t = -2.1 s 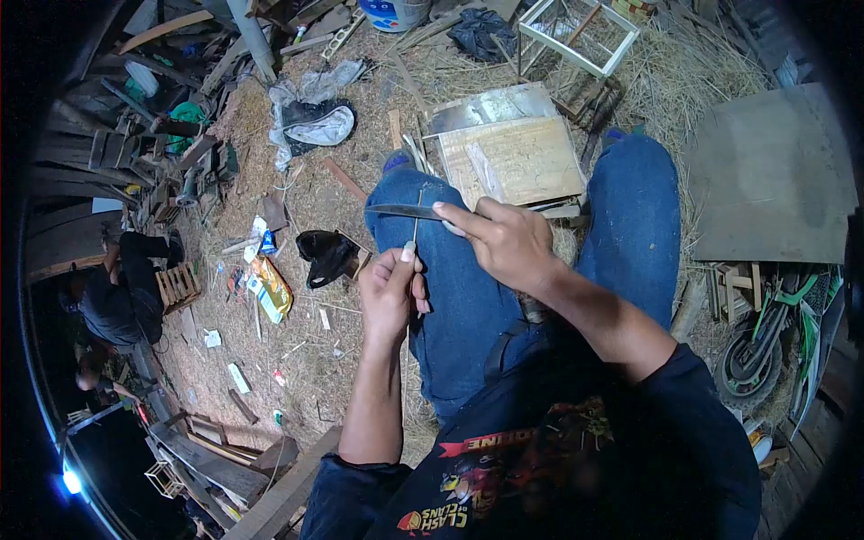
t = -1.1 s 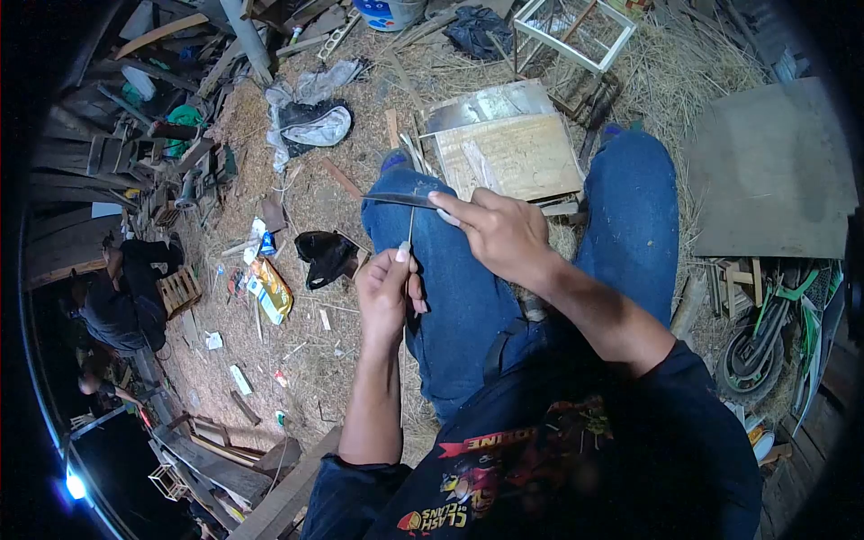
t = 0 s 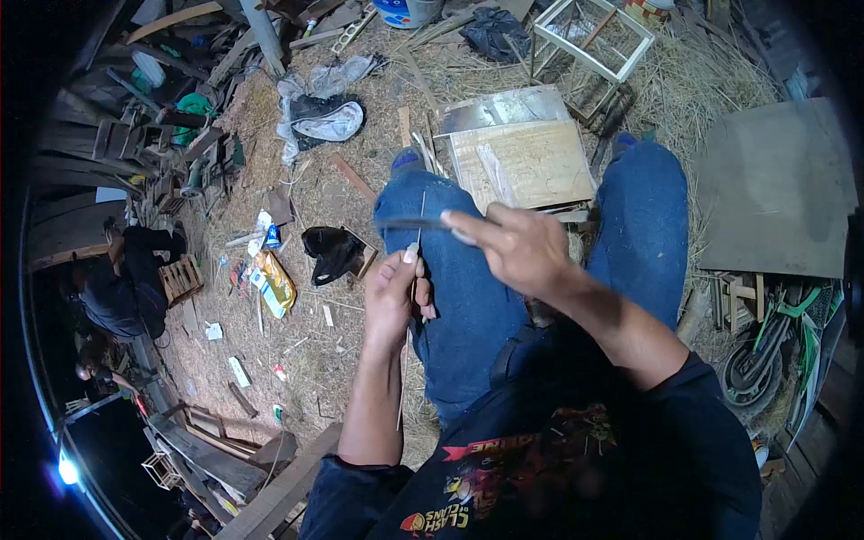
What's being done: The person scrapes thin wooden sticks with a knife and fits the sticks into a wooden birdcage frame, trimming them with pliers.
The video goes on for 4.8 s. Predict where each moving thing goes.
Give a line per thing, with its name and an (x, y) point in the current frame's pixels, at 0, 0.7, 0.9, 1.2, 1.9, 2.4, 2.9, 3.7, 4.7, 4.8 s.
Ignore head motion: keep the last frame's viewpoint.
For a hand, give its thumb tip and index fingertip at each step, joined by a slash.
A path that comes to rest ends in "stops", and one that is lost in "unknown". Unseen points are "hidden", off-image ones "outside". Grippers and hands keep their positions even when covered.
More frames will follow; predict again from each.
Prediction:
pointed knife with dark handle: (443, 224) (444, 202) (443, 206) (444, 199) (443, 212) (441, 209) (447, 199) (460, 186) (460, 188) (450, 209)
long thin wooden stick: (412, 297) (410, 301) (409, 301) (412, 302) (422, 301) (425, 301) (428, 304) (423, 298) (429, 304) (428, 303)
left hand: (409, 249)/(423, 271) (407, 249)/(419, 273) (408, 251)/(420, 276) (413, 252)/(422, 277) (425, 254)/(428, 278) (431, 248)/(429, 276) (433, 247)/(434, 276) (427, 249)/(433, 275) (435, 255)/(432, 283) (433, 254)/(431, 282)
right hand: (471, 238)/(446, 222) (471, 219)/(452, 201) (470, 220)/(453, 206) (471, 220)/(450, 205) (477, 226)/(449, 209) (479, 223)/(449, 205) (475, 216)/(454, 196) (486, 206)/(468, 187) (489, 208)/(466, 188) (480, 223)/(458, 202)

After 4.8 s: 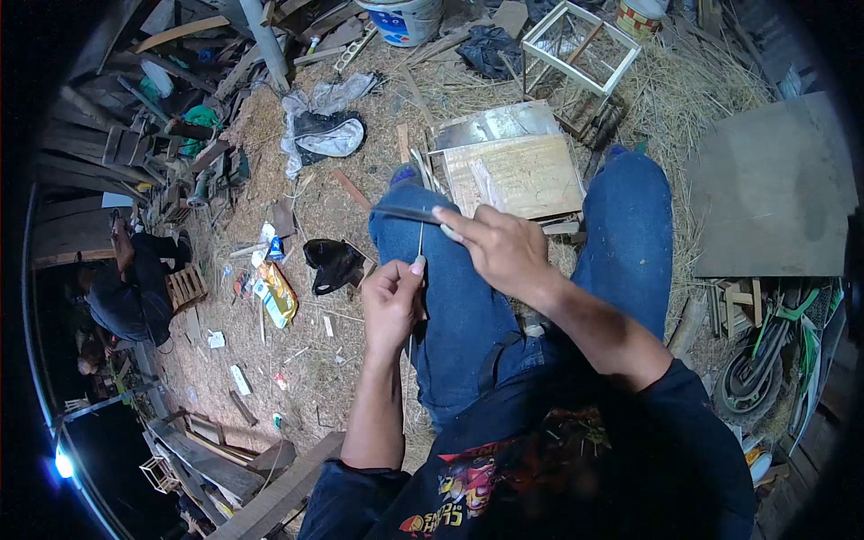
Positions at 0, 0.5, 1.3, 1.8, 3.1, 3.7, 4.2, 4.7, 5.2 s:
pointed knife with dark handle: (435, 219) (434, 216) (445, 201) (436, 233) (434, 243) (433, 236) stops
right hand: (463, 231)/(442, 212) (459, 236)/(441, 213) (467, 221)/(447, 201) (461, 249)/(443, 228) (461, 250)/(441, 233) (460, 253)/(440, 236) (458, 244)/(438, 227) (457, 249)/(436, 232) (462, 244)/(441, 227)

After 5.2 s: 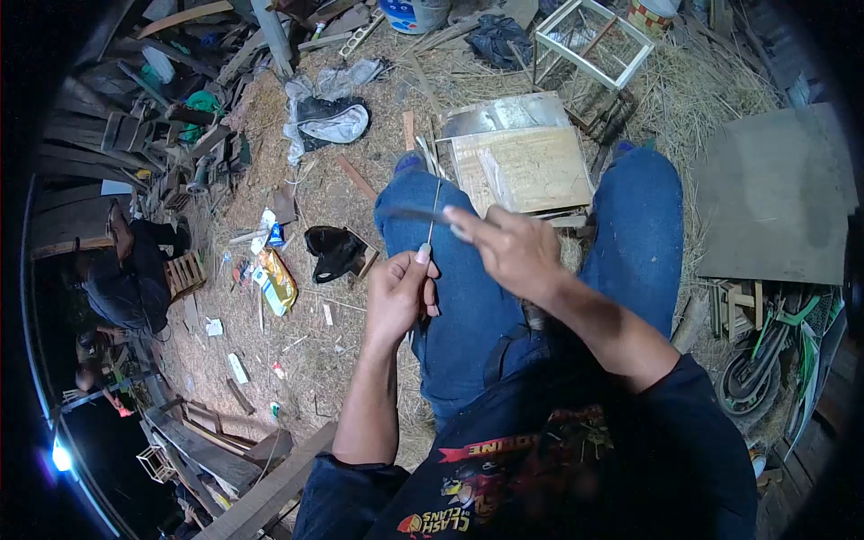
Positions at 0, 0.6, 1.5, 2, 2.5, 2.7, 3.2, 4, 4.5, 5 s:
pointed knife with dark handle: (444, 219) (449, 215) (451, 204) (449, 215) (456, 199) (493, 183) (525, 164) (477, 208) stops
long thin wooden stick: (419, 288) (413, 287) (424, 291) (418, 289) (420, 290) (429, 291) (471, 306) (443, 296) (436, 288) (436, 290)
left hand: (425, 250)/(433, 274) (419, 250)/(431, 275) (431, 256)/(433, 282) (423, 252)/(431, 279) (427, 254)/(434, 278) (432, 262)/(439, 285) (475, 281)/(472, 301) (451, 254)/(452, 273) stops
right hand: (473, 235)/(452, 216) (471, 234)/(451, 213) (474, 231)/(454, 209) (473, 233)/(455, 214) (477, 220)/(460, 200) (481, 198)/(480, 180) (493, 195)/(495, 213) (501, 222)/(486, 194) (500, 230)/(478, 202) (496, 228)/(479, 201)

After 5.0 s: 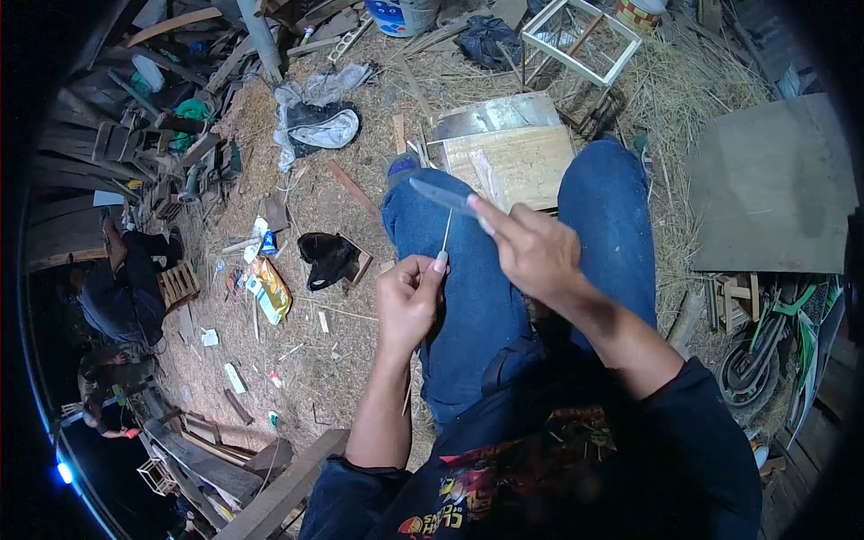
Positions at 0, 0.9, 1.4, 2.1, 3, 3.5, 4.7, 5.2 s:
pointed knife with dark handle: (468, 205) (465, 208) (458, 219) (462, 219) (449, 228) (458, 226) (455, 245) (465, 210)
right hand: (492, 229)/(474, 203) (490, 228)/(469, 203) (492, 238)/(464, 210) (495, 242)/(466, 214) (477, 247)/(452, 225) (489, 247)/(463, 220) (488, 256)/(468, 232) (489, 243)/(467, 213)

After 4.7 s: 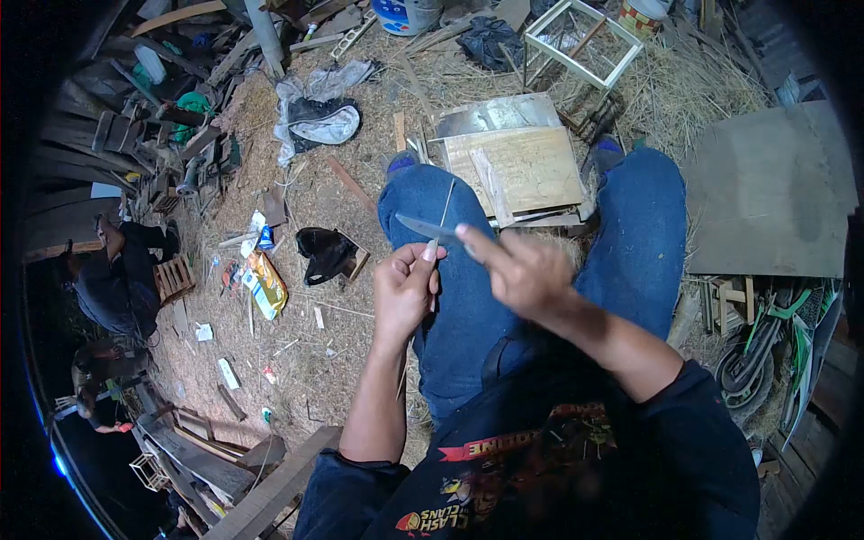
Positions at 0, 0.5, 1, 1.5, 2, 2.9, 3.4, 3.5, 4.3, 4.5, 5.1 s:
pointed knife with dark handle: (456, 238) (467, 204) (469, 207) (459, 217) (460, 219) (450, 240) (453, 234) (454, 234) (453, 236) (463, 211) (448, 255)
left hand: (433, 247)/(444, 255) (431, 245)/(442, 255) (429, 245)/(440, 258) (427, 269)/(434, 281) (431, 270)/(434, 278) (429, 267)/(437, 276) (430, 269)/(437, 277) stops
right hand: (488, 250)/(470, 225) (489, 237)/(469, 207) (491, 239)/(470, 212) (489, 238)/(464, 210) (489, 251)/(463, 223) (487, 264)/(455, 240) (488, 251)/(462, 226) (486, 251)/(460, 226) (488, 246)/(461, 224) (493, 235)/(469, 208) (484, 268)/(458, 250)

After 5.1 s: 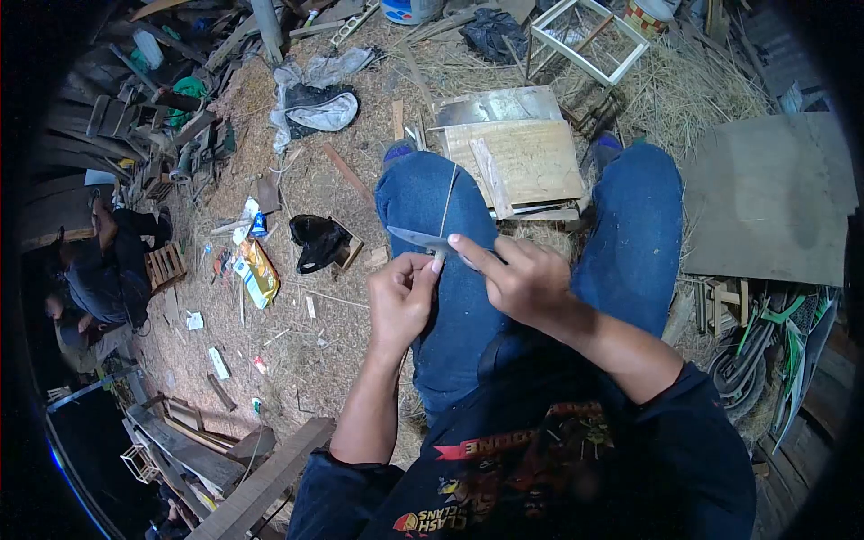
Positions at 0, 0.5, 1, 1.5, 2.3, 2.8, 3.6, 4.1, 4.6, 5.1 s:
pointed knife with dark handle: (450, 244) (450, 245) (466, 193) (450, 210) (460, 200) (453, 203) (462, 205) (458, 229) (461, 229) (468, 212)
long thin wooden stick: (433, 273) (434, 274) (419, 276) (419, 268) (418, 268) (416, 270) (429, 271) (433, 272) (435, 273) (427, 277)
left hand: (434, 262)/(436, 268) (435, 265)/(435, 265) (424, 250)/(426, 256) (428, 235)/(428, 244) (431, 237)/(435, 246) (425, 253)/(426, 261) (437, 244)/(433, 248) (438, 252)/(433, 254) (438, 256)/(433, 257) (433, 263)/(427, 260)
right hand: (486, 259)/(460, 240) (492, 252)/(461, 227) (499, 221)/(470, 188) (484, 229)/(458, 206) (490, 222)/(464, 195) (483, 227)/(458, 197) (492, 233)/(468, 206) (497, 249)/(467, 224) (498, 248)/(468, 224) (504, 238)/(473, 205)

